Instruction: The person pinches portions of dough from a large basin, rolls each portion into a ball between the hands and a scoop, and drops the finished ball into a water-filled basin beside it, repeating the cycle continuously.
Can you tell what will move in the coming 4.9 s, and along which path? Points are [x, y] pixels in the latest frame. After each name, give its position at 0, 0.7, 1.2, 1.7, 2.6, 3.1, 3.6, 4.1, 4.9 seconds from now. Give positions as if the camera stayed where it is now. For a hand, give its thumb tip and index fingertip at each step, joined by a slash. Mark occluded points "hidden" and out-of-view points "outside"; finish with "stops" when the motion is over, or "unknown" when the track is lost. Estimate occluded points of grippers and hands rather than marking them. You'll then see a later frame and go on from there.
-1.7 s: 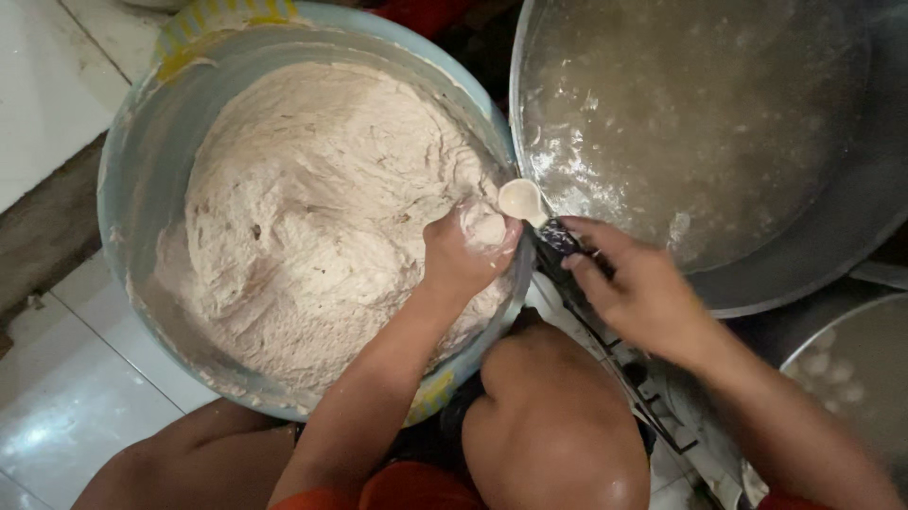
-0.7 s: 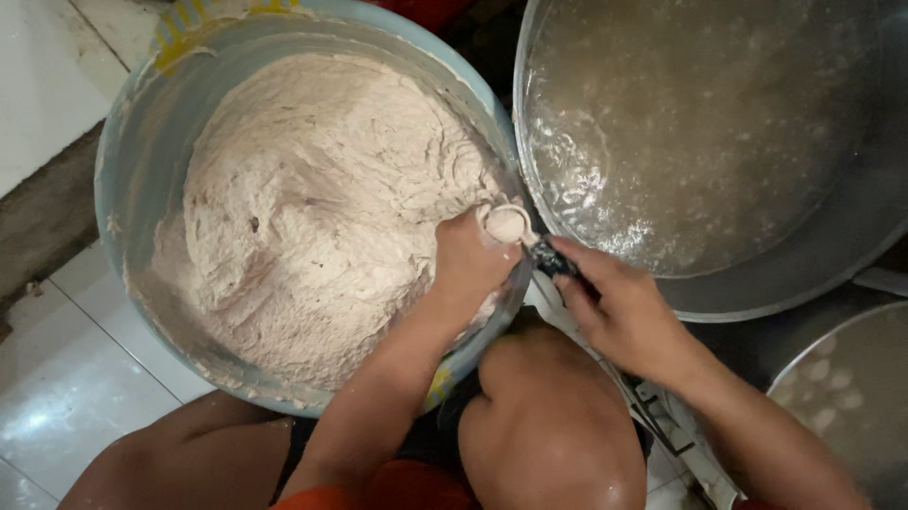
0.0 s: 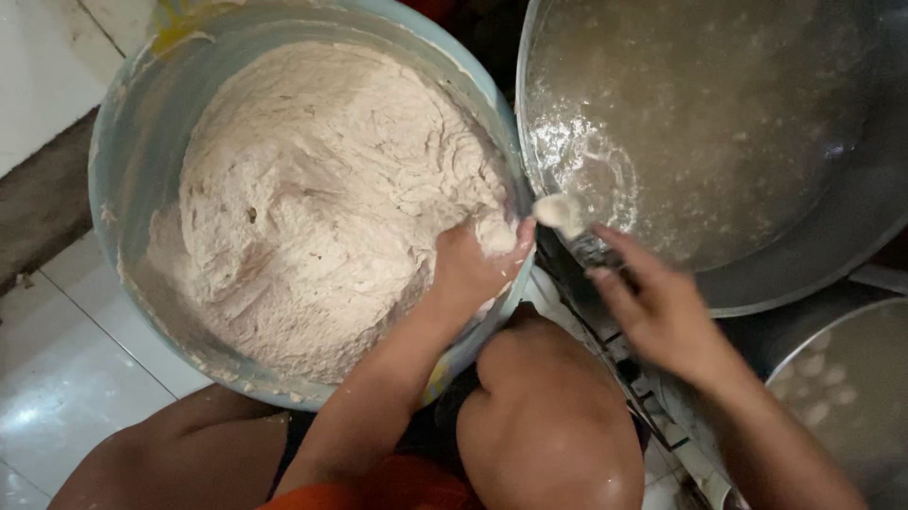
white scoop with black handle: [576, 234] [661, 183] [655, 196] [531, 269] [640, 184] [566, 241] [590, 244] [556, 253] [594, 251]
small pale dough ball: hidden hidden hidden hidden hidden [496, 238] [573, 218] hidden hidden
left hand: [525, 228]/[507, 215] [523, 194]/[501, 164] [529, 224]/[509, 217] [523, 237]/[507, 219] [515, 200]/[454, 175] [528, 229]/[512, 228] [531, 239]/[488, 215] [538, 250]/[516, 226] [541, 238]/[515, 229]
right hand: [600, 278]/[598, 232] [678, 224]/[677, 179] [663, 248]/[664, 219] [560, 310]/[549, 272] [650, 213]/[655, 162] [599, 282]/[589, 254] [614, 290]/[608, 252] [583, 294]/[580, 250] [617, 296]/[615, 252]

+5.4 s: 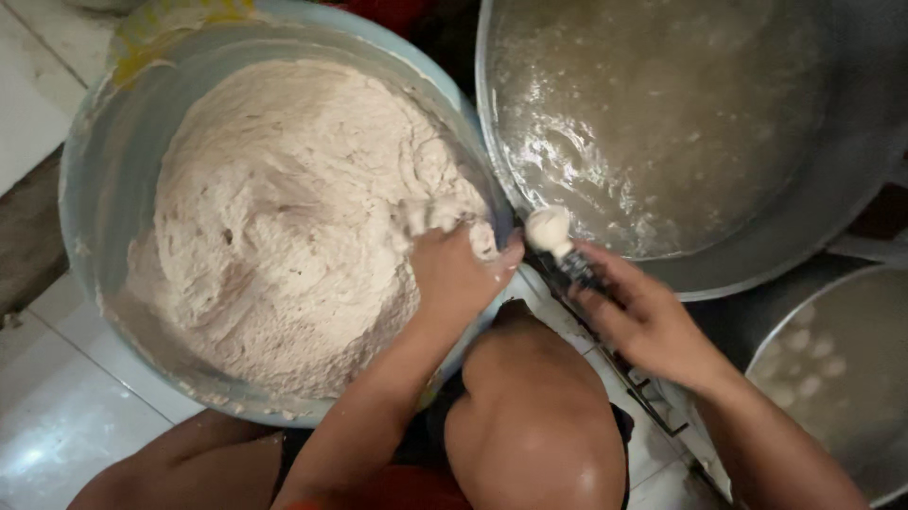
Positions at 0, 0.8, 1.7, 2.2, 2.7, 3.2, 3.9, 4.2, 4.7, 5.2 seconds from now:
white scoop with black handle: [565, 252] [528, 255] [595, 114] [510, 218] [550, 176] [532, 178] [503, 235] [536, 176] [544, 199] [519, 238]
small pale dough ball: hidden hidden hidden hidden hidden hidden [479, 220] [513, 149] hidden hidden
left hand: [520, 256]/[478, 231] [514, 244]/[495, 226] [493, 192]/[469, 189] [498, 209]/[473, 199] [492, 200]/[471, 193] [496, 215]/[469, 210] [494, 221]/[483, 213] [496, 220]/[471, 218] [495, 223]/[480, 212] [489, 256]/[449, 231]
right hand: [586, 301]/[577, 246] [551, 295]/[535, 254] [613, 169]/[608, 136] [552, 251]/[535, 221] [583, 213]/[575, 181] [567, 218]/[555, 181] [537, 268]/[527, 230] [565, 216]/[556, 181] [573, 237]/[570, 196] [550, 272]/[535, 241]

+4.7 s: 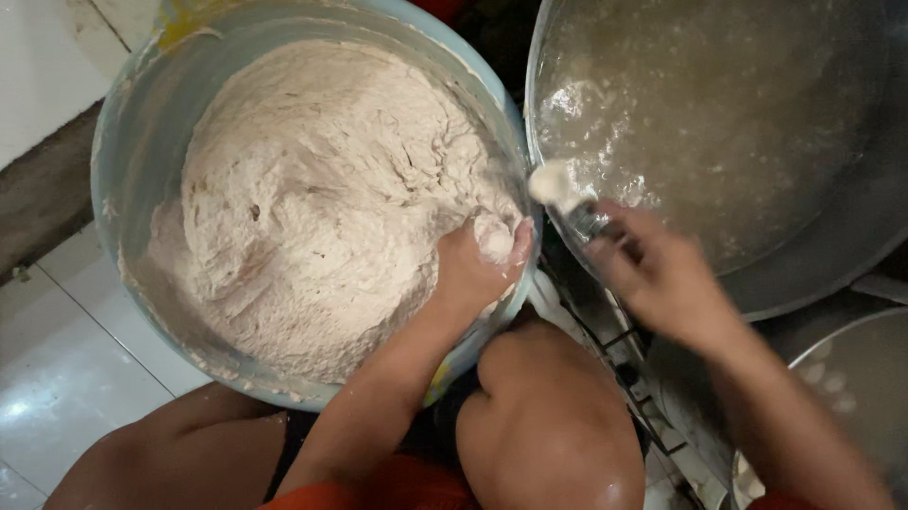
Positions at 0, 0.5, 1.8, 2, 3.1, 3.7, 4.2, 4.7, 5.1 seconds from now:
white scoop with black handle: [575, 208] [545, 245] [554, 234] [534, 249] [557, 245] [549, 254] [622, 238] [557, 265] [562, 259]
left hand: [523, 228]/[509, 215] [511, 259]/[472, 231] [526, 226]/[504, 211] [522, 228]/[505, 211] [519, 241]/[495, 221] [529, 250]/[513, 237] [526, 254]/[506, 238] [532, 257]/[513, 234] [506, 217]/[478, 198]
right hand: [601, 249]/[601, 208] [573, 283]/[560, 249] [576, 275]/[571, 233] [566, 282]/[558, 244] [588, 286]/[578, 243] [578, 294]/[575, 249] [639, 288]/[638, 245] [580, 313]/[576, 269] [591, 295]/[576, 263]

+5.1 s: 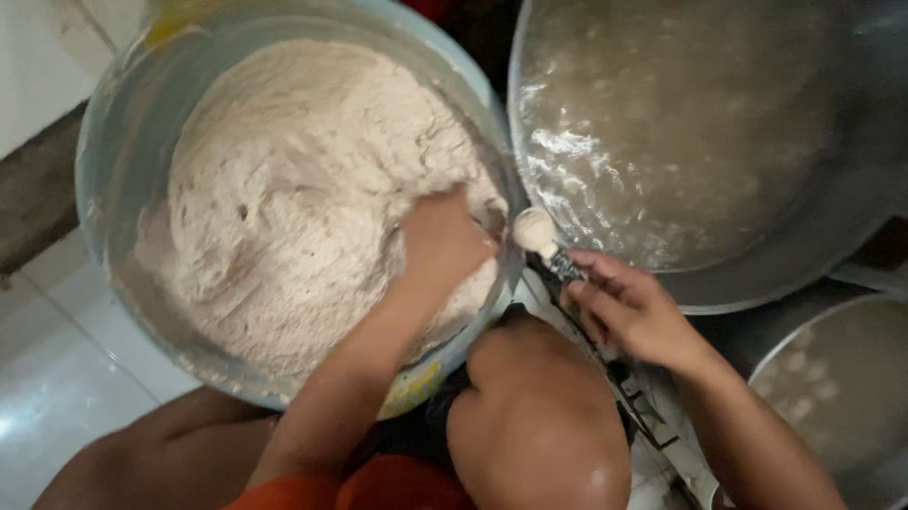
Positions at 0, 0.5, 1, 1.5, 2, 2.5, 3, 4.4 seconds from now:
white scoop with black handle: [550, 254] [650, 170] [563, 252] [593, 244] [547, 253] [578, 252] [577, 253] [617, 207]
left hand: [495, 213]/[467, 194] [497, 243]/[452, 212] [521, 246]/[503, 223] [512, 240]/[476, 228] [516, 248]/[500, 225] [508, 247]/[486, 234] [514, 240]/[498, 228] [514, 233]/[494, 214]
right hand: [580, 288]/[564, 257] [652, 209]/[670, 169] [598, 293]/[586, 260] [617, 281]/[612, 251] [574, 296]/[572, 260] [603, 294]/[592, 257] [602, 293]/[597, 257] [634, 251]/[628, 224]

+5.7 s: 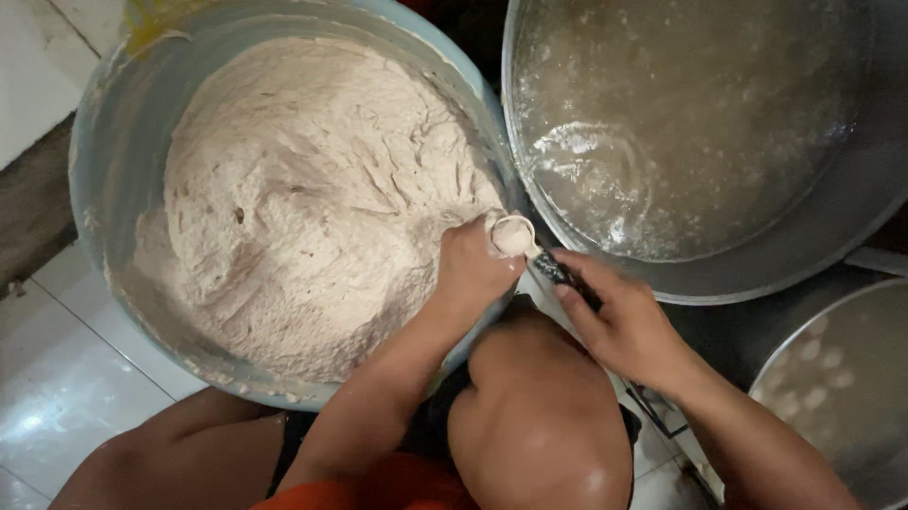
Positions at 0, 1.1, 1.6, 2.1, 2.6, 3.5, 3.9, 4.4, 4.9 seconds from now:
white scoop with black handle: [536, 255] [535, 240] [618, 71] [617, 66] [513, 212] [516, 213] [607, 155] [527, 215] [637, 107]
left hand: [522, 247]/[510, 223] [518, 222]/[506, 211] [412, 53]/[333, 36] [494, 165]/[465, 160] [500, 195]/[482, 179] [507, 200]/[488, 178] [509, 196]/[493, 198] [513, 213]/[497, 199] [337, 47]/[229, 25]
right hand: [563, 293]/[558, 253] [557, 277]/[553, 235] [609, 103]/[617, 58] [625, 126]/[627, 95] [550, 247]/[535, 211] [543, 249]/[531, 209] [622, 200]/[622, 152] [557, 258]/[551, 211] [634, 153]/[642, 102]

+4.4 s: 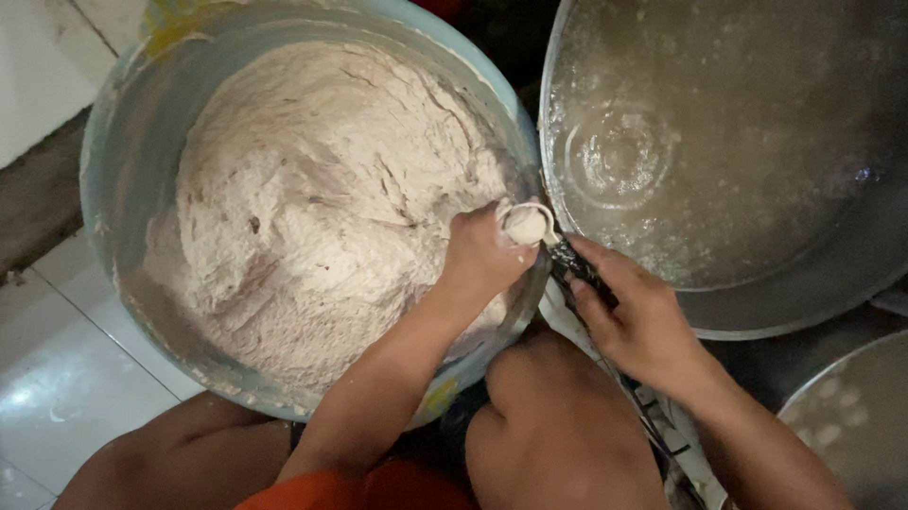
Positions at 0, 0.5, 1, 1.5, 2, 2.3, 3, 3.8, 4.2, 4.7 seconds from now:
white scoop with black handle: [552, 242] [671, 135] [713, 120] [552, 262] [673, 196] [570, 255] [719, 177] [735, 177] [818, 259] [723, 196]
left hand: [534, 234]/[518, 220] [364, 57]/[251, 29] [530, 192]/[503, 198] [534, 244]/[520, 223] [529, 217]/[508, 212] [543, 241]/[526, 223] [214, 164]/[243, 194] [83, 139]/[73, 136] outside [534, 137]/[514, 176]
right hand: [581, 289]/[577, 240] [664, 183]/[675, 130] [697, 165]/[718, 137] [581, 307]/[576, 261] [685, 248]/[694, 207] [592, 303]/[592, 257] [708, 209]/[723, 166] [731, 225]/[745, 184] [804, 307]/[825, 277] [733, 233]/[745, 191]

